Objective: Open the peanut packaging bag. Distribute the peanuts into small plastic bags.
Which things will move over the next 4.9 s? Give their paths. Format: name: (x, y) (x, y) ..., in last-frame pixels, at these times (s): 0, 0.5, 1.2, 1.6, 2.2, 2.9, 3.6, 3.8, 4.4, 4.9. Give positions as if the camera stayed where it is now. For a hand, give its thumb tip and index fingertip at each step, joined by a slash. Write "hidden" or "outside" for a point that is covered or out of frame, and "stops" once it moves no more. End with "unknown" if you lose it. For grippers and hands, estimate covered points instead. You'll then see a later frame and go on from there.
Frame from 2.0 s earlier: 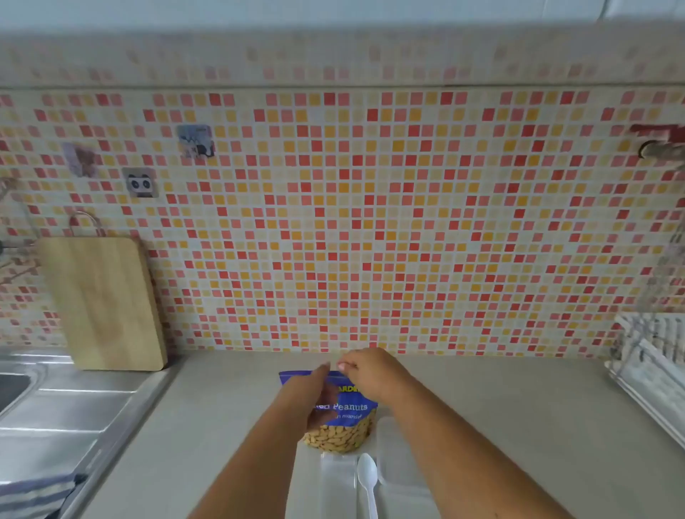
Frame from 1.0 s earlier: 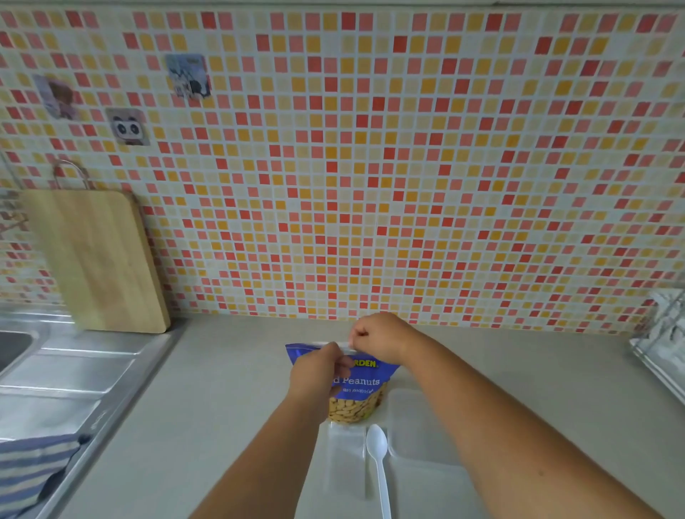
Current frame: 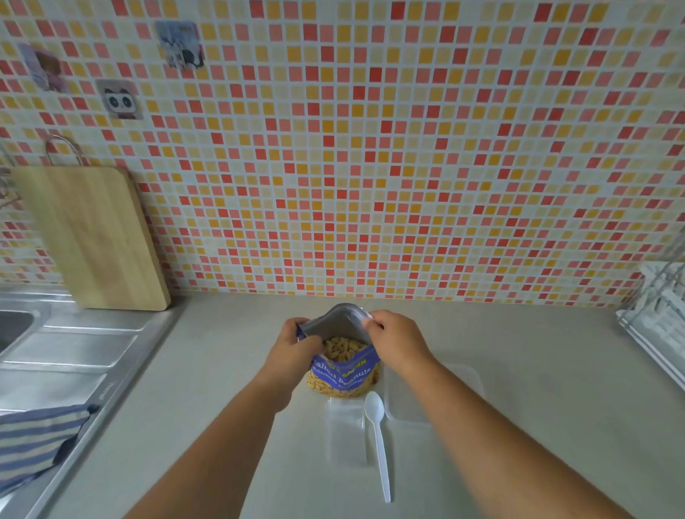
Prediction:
blue salted peanut pouch: (342, 355) (340, 359) (329, 361) stops
white plastic spoon: (379, 434) (375, 433) (358, 322) (339, 345) (353, 339) (353, 339) hidden hidden hidden (347, 339)
small clear zip bag: (347, 432) (347, 432) (347, 432) (347, 432) (341, 433) (330, 424) (318, 346) (319, 339) (317, 327) (307, 321)
left hand: (325, 345)/(322, 328) (319, 346)/(317, 328) (321, 349)/(317, 331) (321, 347)/(318, 329) (321, 406)/(326, 416) (314, 414)/(316, 405) (314, 352)/(306, 353) (323, 348)/(317, 336) (339, 335)/(343, 301) (324, 326)/(324, 305)
right hand: (366, 316)/(364, 331) (393, 446)/(391, 442) (395, 310)/(390, 308) (335, 344)/(349, 323) (347, 429)/(361, 426) (339, 415)/(340, 426) (329, 337)/(319, 337) (343, 329)/(320, 321) (340, 313)/(315, 303) (359, 317)/(356, 310)

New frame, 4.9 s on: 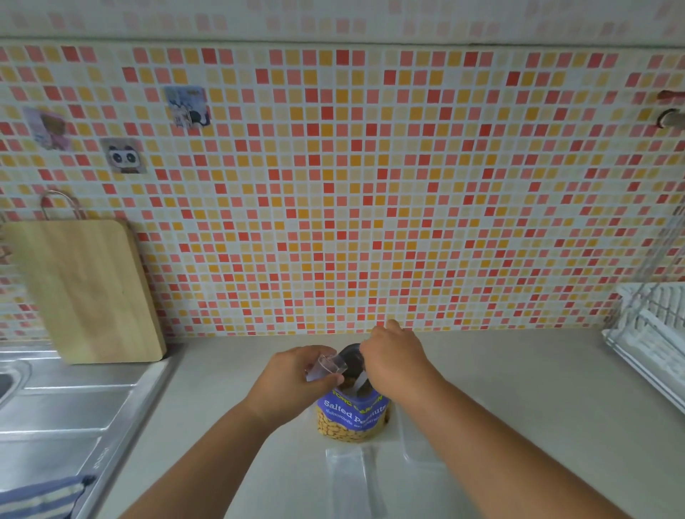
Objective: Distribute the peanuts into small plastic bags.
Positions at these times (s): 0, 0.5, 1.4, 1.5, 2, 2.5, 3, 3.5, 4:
white plastic spoon: (361, 381) (355, 389) (398, 345) (398, 345) (378, 337) (387, 293) (351, 390) (377, 371) (394, 342)
small clear zip bag: (325, 368) (322, 368) (333, 363) (338, 361) (355, 357) (335, 330) (322, 347) (320, 345) (339, 363)
left hand: (341, 371)/(339, 349) (338, 371)/(333, 351) (348, 366)/(342, 330) (352, 365)/(347, 330) (368, 361)/(362, 340) (349, 327)/(348, 314) (328, 338)/(332, 327) (334, 337)/(334, 328) (356, 370)/(346, 335)
right hand: (373, 358)/(368, 350) (364, 373)/(371, 367) (450, 331)/(450, 341) (448, 331)/(449, 340) (405, 311)/(408, 327) (416, 269)/(409, 271) (358, 372)/(359, 369) (422, 360)/(421, 371) (433, 325)/(429, 329)

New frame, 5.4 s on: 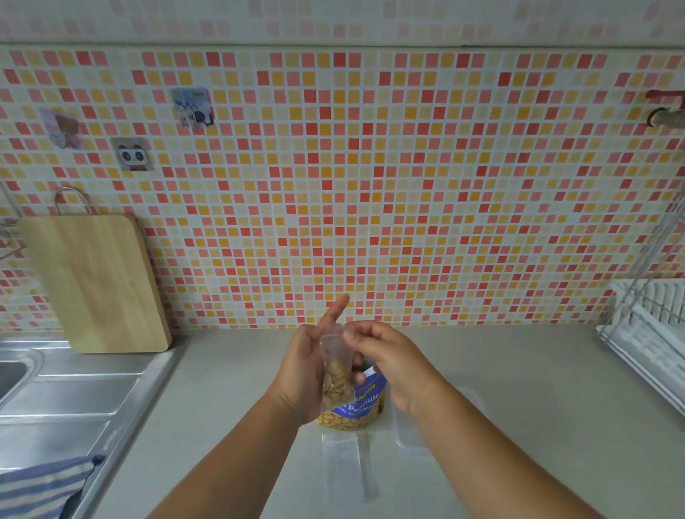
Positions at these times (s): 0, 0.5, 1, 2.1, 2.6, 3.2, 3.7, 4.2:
small clear zip bag: (337, 370) (357, 366) (396, 504) hidden (376, 470) stops
small clear zip bag: (348, 468) (348, 468) (347, 466) (312, 462) (342, 380) (346, 334) (346, 340) (318, 339)
left hand: (331, 324)/(359, 295) (355, 330)/(361, 344) (356, 457)/(325, 447) (308, 465)/(302, 459) (339, 326)/(358, 341) (350, 328)/(342, 330) (369, 354)/(357, 302) (338, 345)/(329, 328)
right hand: (340, 333)/(339, 335) (369, 329)/(366, 336) (388, 462)/(388, 479) (357, 457)/(376, 431) (357, 337)/(350, 341) (353, 312)/(351, 326) (368, 329)/(338, 323) (370, 359)/(370, 343)

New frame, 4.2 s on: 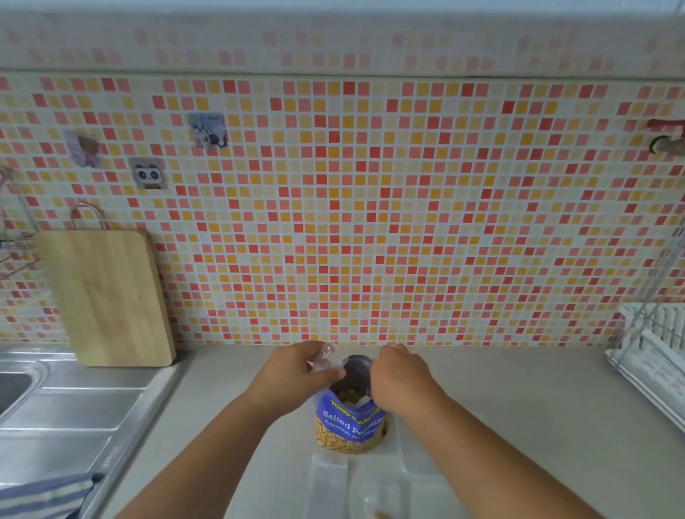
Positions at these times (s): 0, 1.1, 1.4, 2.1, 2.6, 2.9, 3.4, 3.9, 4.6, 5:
white plastic spoon: (364, 400) (356, 390) (370, 382) (379, 359) (370, 313) (365, 346) (358, 388) (389, 370) (351, 343) (373, 389)
small clear zip bag: (323, 360) (326, 363) (315, 351) (341, 368) (321, 343) (327, 360) (325, 360) (321, 365) (348, 356) (316, 362)
left hand: (343, 365)/(334, 348) (343, 369)/(330, 356) (332, 354)/(323, 344) (353, 380)/(343, 346) (337, 340)/(330, 329) (341, 360)/(330, 354) (339, 361)/(330, 360) (339, 370)/(332, 346) (359, 354)/(346, 340) (313, 334)/(329, 327)
right hand: (374, 380)/(375, 364) (375, 375)/(377, 380) (410, 385)/(395, 377) (414, 352)/(404, 343) (394, 302)/(380, 297) (364, 385)/(364, 371) (383, 367)/(385, 378) (425, 364)/(418, 364) (361, 321)/(353, 323) (388, 368)/(382, 367)

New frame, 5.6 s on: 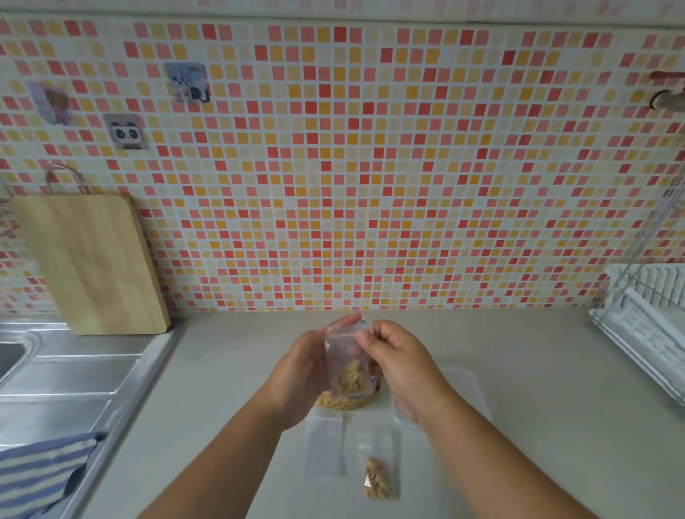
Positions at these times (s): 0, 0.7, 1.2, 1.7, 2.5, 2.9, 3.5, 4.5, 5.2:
white plastic spoon: (367, 343) (366, 341) (366, 341) (366, 341) hidden hidden hidden (357, 349) (386, 316)
small clear zip bag: (348, 362) (356, 444) (360, 433) stops
small clear zip bag: (324, 445) (320, 451) (304, 440) (339, 378) (353, 358) (349, 356) (326, 339) (323, 340) (327, 335)
left hand: (325, 329)/(362, 325) (308, 451)/(293, 426) (311, 445)/(300, 434) (346, 363)/(349, 367) (373, 374)/(375, 331) (365, 371)/(367, 335) (337, 339)/(341, 323) (330, 345)/(334, 333) (336, 337)/(333, 306)
right hand: (356, 331)/(353, 344) (362, 433)/(369, 432) (353, 415)/(360, 418) (351, 359)/(349, 364) (371, 345)/(349, 339) (361, 339)/(338, 338) (372, 339)/(368, 316) (370, 340)/(372, 350) (416, 310)/(409, 314)

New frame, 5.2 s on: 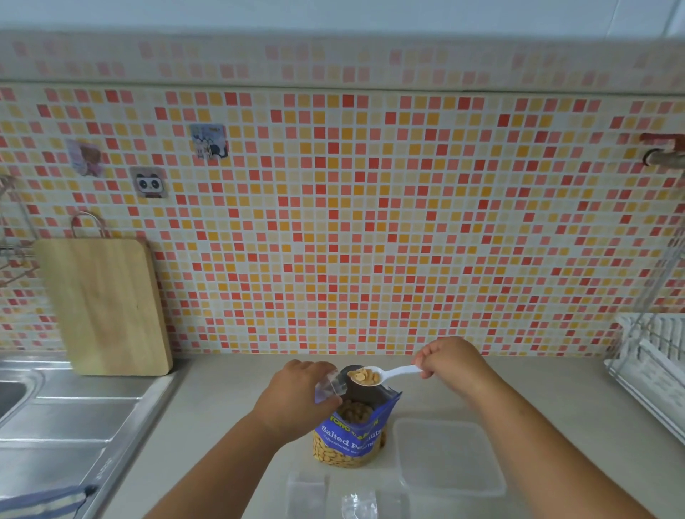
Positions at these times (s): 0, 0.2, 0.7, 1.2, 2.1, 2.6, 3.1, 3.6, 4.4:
white plastic spoon: (390, 372) (377, 371) (373, 328) (380, 356) (388, 391) (390, 373) (353, 361) (373, 386) (383, 400)
small clear zip bag: (330, 387) (345, 383) (321, 358) (329, 373) (322, 374) (345, 381) (351, 378) (318, 368) (340, 459)
left hand: (340, 388)/(337, 355) (350, 384)/(348, 358) (334, 353)/(331, 342) (338, 369)/(335, 368) (335, 375)/(327, 352) (352, 385)/(345, 353) (363, 370)/(351, 362) (321, 346)/(329, 340) (303, 394)/(344, 408)
right hand: (421, 362)/(414, 366) (401, 354)/(396, 362) (394, 320)/(381, 312) (353, 402)/(357, 393) (423, 388)/(411, 386) (429, 365)/(416, 362) (360, 332)/(356, 337) (386, 373)/(380, 367) (346, 422)/(344, 440)

